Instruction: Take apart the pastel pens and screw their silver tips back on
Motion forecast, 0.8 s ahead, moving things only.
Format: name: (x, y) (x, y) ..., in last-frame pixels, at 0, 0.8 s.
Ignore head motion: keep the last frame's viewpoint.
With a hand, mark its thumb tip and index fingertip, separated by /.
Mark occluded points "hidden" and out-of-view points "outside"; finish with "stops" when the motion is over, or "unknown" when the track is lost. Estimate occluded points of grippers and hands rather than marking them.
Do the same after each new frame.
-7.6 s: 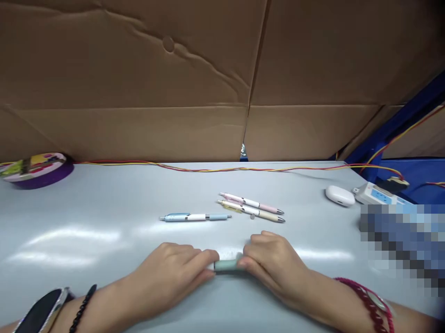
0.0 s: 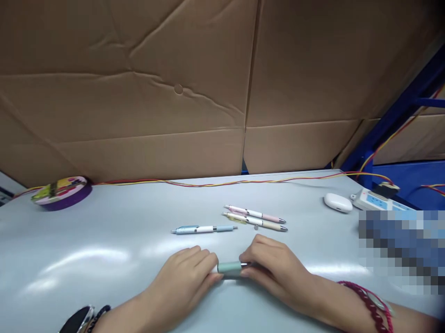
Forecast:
pastel green pen: (224, 267) (224, 290)
left hand: (220, 271)/(208, 281) outside
right hand: (242, 270)/(244, 268) (247, 268)/(255, 282)

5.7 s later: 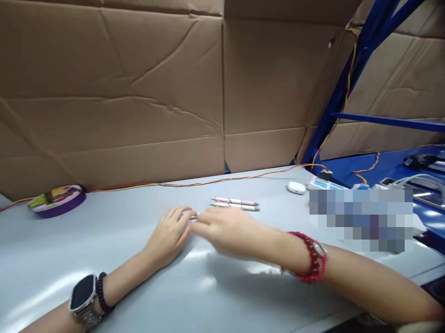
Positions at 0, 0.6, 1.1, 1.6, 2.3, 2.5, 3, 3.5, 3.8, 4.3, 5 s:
pastel green pen: hidden (217, 218) (215, 216) (215, 211) (212, 209) stops
pastel blue pen: hidden (197, 214) (194, 215) (200, 224) (201, 223) (202, 225) (202, 226) (202, 229) (203, 228) (203, 230) (208, 236)
left hand: (192, 223)/(199, 218) (188, 219)/(194, 216) (182, 216)/(190, 222) (184, 227)/(194, 232) (186, 227)/(196, 230) (187, 228)/(197, 231) (187, 230)/(194, 235) (187, 231)/(198, 231) (187, 231)/(198, 230) (188, 231)/(199, 232) (195, 239)/(200, 239)

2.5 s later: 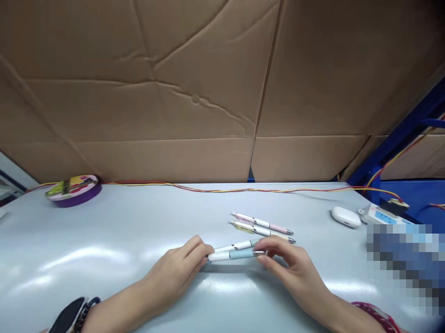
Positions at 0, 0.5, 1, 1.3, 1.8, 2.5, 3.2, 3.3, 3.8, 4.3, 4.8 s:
pastel blue pen: (220, 255) (219, 256) (219, 260) (220, 258) (220, 262) (228, 276) (240, 271) (243, 272) (240, 282) (239, 267) (238, 252)
left hand: (201, 255)/(212, 259) (200, 257)/(209, 263) (201, 260)/(213, 259) (200, 259)/(213, 258) (202, 259)/(214, 261) (210, 276)/(216, 275) (219, 299)/(216, 285) outside/(215, 296) outside/(203, 306) (219, 294)/(207, 293) (200, 243)/(210, 242)
right hand: (259, 254)/(255, 253) (254, 247)/(254, 257) (253, 257)/(250, 257) (250, 259)/(248, 253) (252, 261)/(255, 266) (261, 263)/(276, 283) (275, 236)/(268, 242) (274, 236)/(268, 243) (267, 243)/(270, 255) (271, 239)/(269, 247) (262, 240)/(256, 239)

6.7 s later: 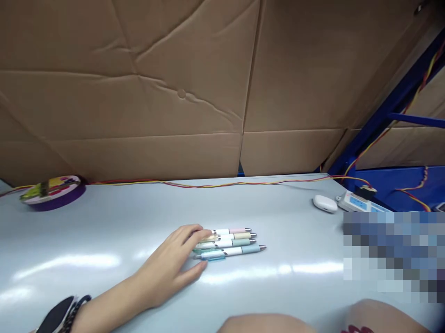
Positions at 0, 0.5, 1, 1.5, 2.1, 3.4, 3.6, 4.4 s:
pastel blue pen: (230, 252) (230, 252) (230, 252) (221, 243) (212, 261) (208, 262) stops
silver pen tip: (263, 247) (263, 247) (263, 247) hidden hidden (235, 247) stops
left hand: (199, 259)/(213, 236) (202, 256)/(214, 235) (202, 259)/(214, 236) (198, 253)/(208, 229) (205, 269)/(209, 263) (206, 267)/(205, 269) stops

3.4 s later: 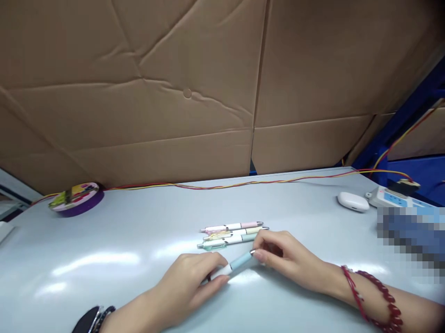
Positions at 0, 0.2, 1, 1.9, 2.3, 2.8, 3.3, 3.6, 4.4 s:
pastel blue pen: (226, 269) (225, 270) (226, 269) (227, 274) (230, 265) (219, 275) (218, 275) (218, 274) (219, 270)
silver pen tip: (253, 253) (253, 252) (255, 250) (259, 251) (254, 266) (249, 273) (247, 276) (247, 274) (249, 269)
left hand: (224, 275)/(223, 277) (224, 276)/(223, 278) (223, 274)/(223, 276) (221, 287)/(242, 260) (214, 274)/(236, 267) (213, 282)/(239, 275) (213, 282)/(239, 275) (215, 280)/(240, 273) (215, 278)/(238, 271)
right hand: (252, 251)/(260, 260) (253, 249)/(261, 262) (255, 252)/(254, 254) (262, 250)/(262, 254) (257, 266)/(257, 270) (256, 271)/(256, 278) (253, 279)/(247, 281) (253, 282)/(245, 278) (254, 271)/(248, 270)

